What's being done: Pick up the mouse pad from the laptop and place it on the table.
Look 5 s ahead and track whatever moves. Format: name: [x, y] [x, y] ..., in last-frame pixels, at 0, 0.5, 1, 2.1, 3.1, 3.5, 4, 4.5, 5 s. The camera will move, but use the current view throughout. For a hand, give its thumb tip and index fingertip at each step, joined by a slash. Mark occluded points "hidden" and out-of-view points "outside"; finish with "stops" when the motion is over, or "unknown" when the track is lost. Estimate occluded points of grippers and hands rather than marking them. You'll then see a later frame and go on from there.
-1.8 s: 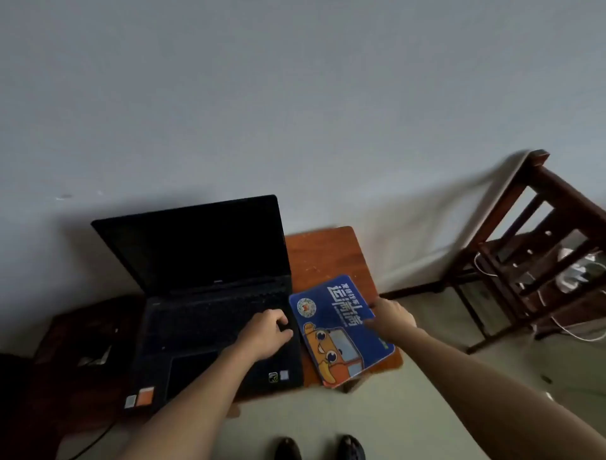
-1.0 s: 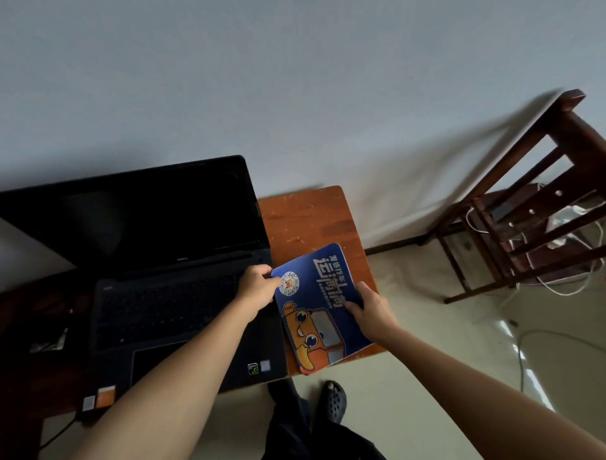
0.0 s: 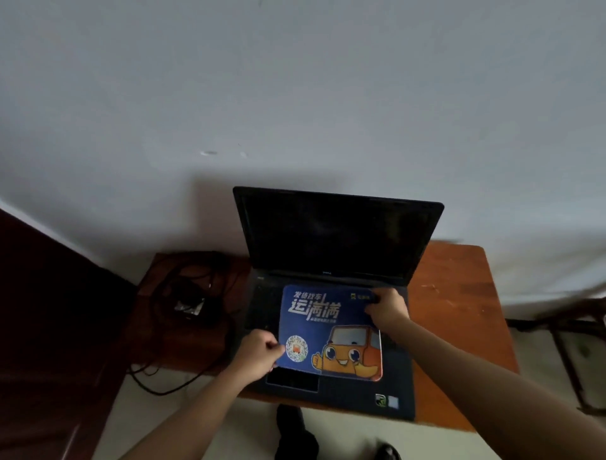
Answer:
blue cartoon mouse pad: [330, 332] [326, 331] [325, 334] [363, 388] outside outside hidden hidden hidden
black laptop: [329, 280] [321, 279] [325, 280] [395, 334] outside outside hidden hidden hidden
left hand: [282, 347]/[278, 356] [257, 304]/[257, 301] [274, 298]/[254, 287] [340, 313]/[322, 284] outside outside unknown
right hand: [368, 309]/[362, 300] [375, 309]/[389, 298] [376, 299]/[402, 291] [433, 390]/[480, 406] unknown

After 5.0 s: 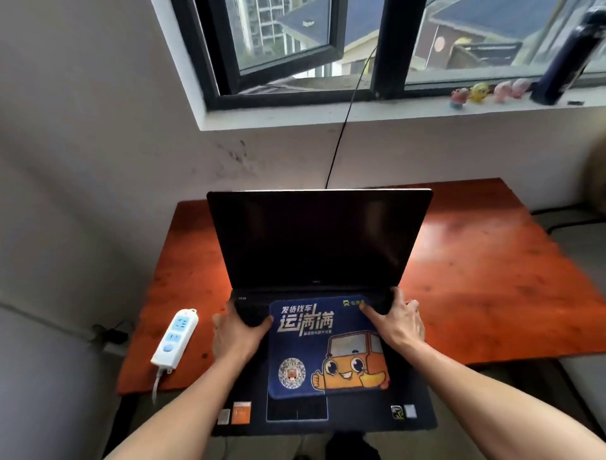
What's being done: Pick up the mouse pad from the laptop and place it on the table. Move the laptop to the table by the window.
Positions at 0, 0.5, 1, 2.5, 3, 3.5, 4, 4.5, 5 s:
blue cartoon mouse pad: [326, 345] [302, 314] [301, 307] [410, 300] [426, 313] [434, 309] stops
black laptop: [315, 290] [292, 271] [292, 266] [285, 267] [285, 267] [285, 267] [291, 267] [287, 265] [291, 262]
left hand: [273, 318]/[238, 302] [257, 296]/[224, 284] [257, 287]/[228, 277] [371, 292]/[369, 285] [371, 313]/[367, 301] [331, 320]/[321, 304] [250, 366]/[225, 329] [246, 361]/[223, 327] [325, 326]/[318, 313]
right hand: [362, 302]/[391, 289] [328, 278]/[353, 264] [327, 273]/[352, 261] [451, 292]/[449, 294] [455, 311]/[463, 287] [406, 309]/[406, 290] [358, 329]/[372, 318] [356, 330]/[370, 321] [434, 314]/[446, 308]

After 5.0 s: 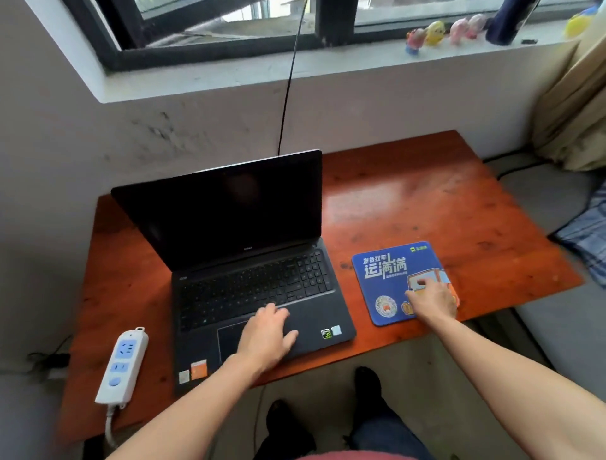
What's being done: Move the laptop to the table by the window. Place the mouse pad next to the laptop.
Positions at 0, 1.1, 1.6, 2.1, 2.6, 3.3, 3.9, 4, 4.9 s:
black laptop: [249, 260] [269, 250] [252, 254] [255, 253] [295, 259] hidden hidden hidden hidden
left hand: [297, 328]/[288, 311] [321, 326]/[298, 301] [315, 336]/[295, 309] [296, 334]/[285, 320] outside unknown
right hand: [409, 291]/[420, 282] [307, 187]/[299, 160] [266, 173]/[267, 139] [271, 180]/[266, 145] [199, 401]/[193, 389] unknown

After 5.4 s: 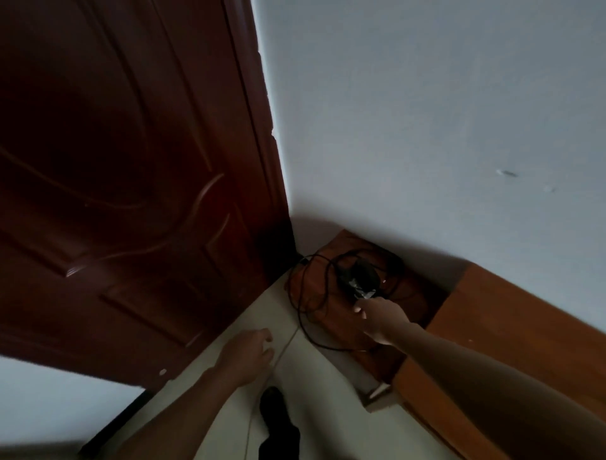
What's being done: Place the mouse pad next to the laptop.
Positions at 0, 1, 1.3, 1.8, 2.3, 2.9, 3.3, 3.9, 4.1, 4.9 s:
black wired mouse: [365, 276] [358, 269] [359, 246] [333, 210] [313, 167] [316, 209] [309, 217] [316, 213] [331, 198] [325, 195]
black power adapter with cable: [358, 289] [358, 289] [358, 289] [358, 289] [358, 289] [358, 289] [361, 281] [361, 272] stops
left hand: [273, 344]/[273, 333] [295, 253]/[295, 254] [321, 227]/[321, 231] [336, 202]/[338, 206] [323, 155]/[321, 160] [334, 204]/[331, 207] [318, 212]/[319, 211] [326, 214]/[328, 213] [342, 197]/[344, 203] [335, 196]/[340, 205]
right hand: [360, 316]/[352, 308] [352, 275]/[369, 274] [350, 250]/[359, 250] [333, 235]/[347, 232] [412, 258]/[399, 272] [400, 253]/[397, 250] [348, 280]/[370, 287] [376, 277]/[376, 275] [378, 253]/[374, 251] [396, 235]/[395, 239]

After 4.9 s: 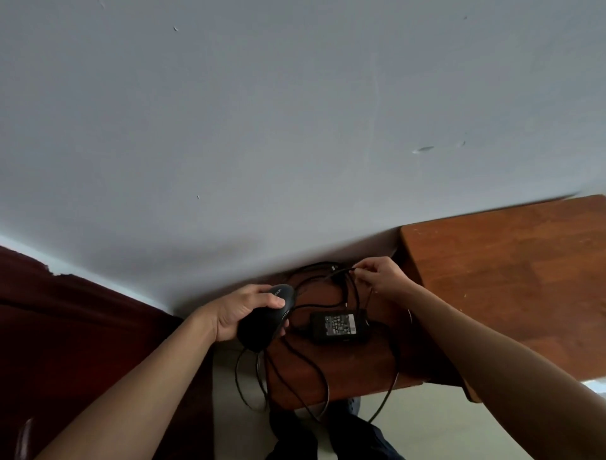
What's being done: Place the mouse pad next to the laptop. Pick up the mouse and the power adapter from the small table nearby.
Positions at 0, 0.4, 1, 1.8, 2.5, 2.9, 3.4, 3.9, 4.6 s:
black wired mouse: [266, 317] [244, 348] [254, 364] [236, 384] [264, 346] [508, 408] outside outside outside
black power adapter with cable: [339, 325] [339, 325] [338, 326] [326, 339] [404, 370] outside outside outside outside
left hand: [287, 310]/[290, 307] [260, 331]/[267, 337] [266, 344]/[270, 348] [244, 361]/[249, 362] [282, 327]/[285, 337] [570, 406]/[538, 394] outside outside outside
right hand: [356, 273]/[354, 275] [349, 337]/[344, 297] [351, 296]/[345, 283] [331, 359]/[325, 321] [380, 376]/[405, 321] outside outside outside outside

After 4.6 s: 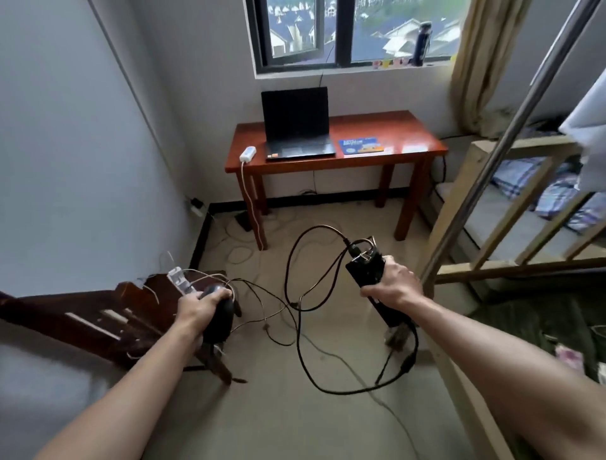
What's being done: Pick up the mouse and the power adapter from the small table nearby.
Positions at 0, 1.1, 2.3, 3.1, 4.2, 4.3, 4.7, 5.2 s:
black wired mouse: [217, 314] [309, 104] [347, 87] [347, 100] [312, 72] [307, 87] [305, 131] hidden
black power adapter with cable: [377, 286] [369, 124] [388, 95] [390, 123] stops
left hand: [231, 294]/[226, 301] [317, 94]/[315, 98] [354, 82]/[350, 84] [352, 97]/[348, 99] [316, 66]/[315, 72] [313, 85]/[310, 87] [310, 131]/[306, 129] [333, 123]/[332, 120]
right hand: [359, 291]/[381, 268] [359, 126]/[374, 120] [382, 99]/[391, 93] [381, 125]/[392, 122] [322, 126]/[320, 129] [323, 128]/[322, 131] [339, 138]/[339, 140] [385, 122]/[388, 122]

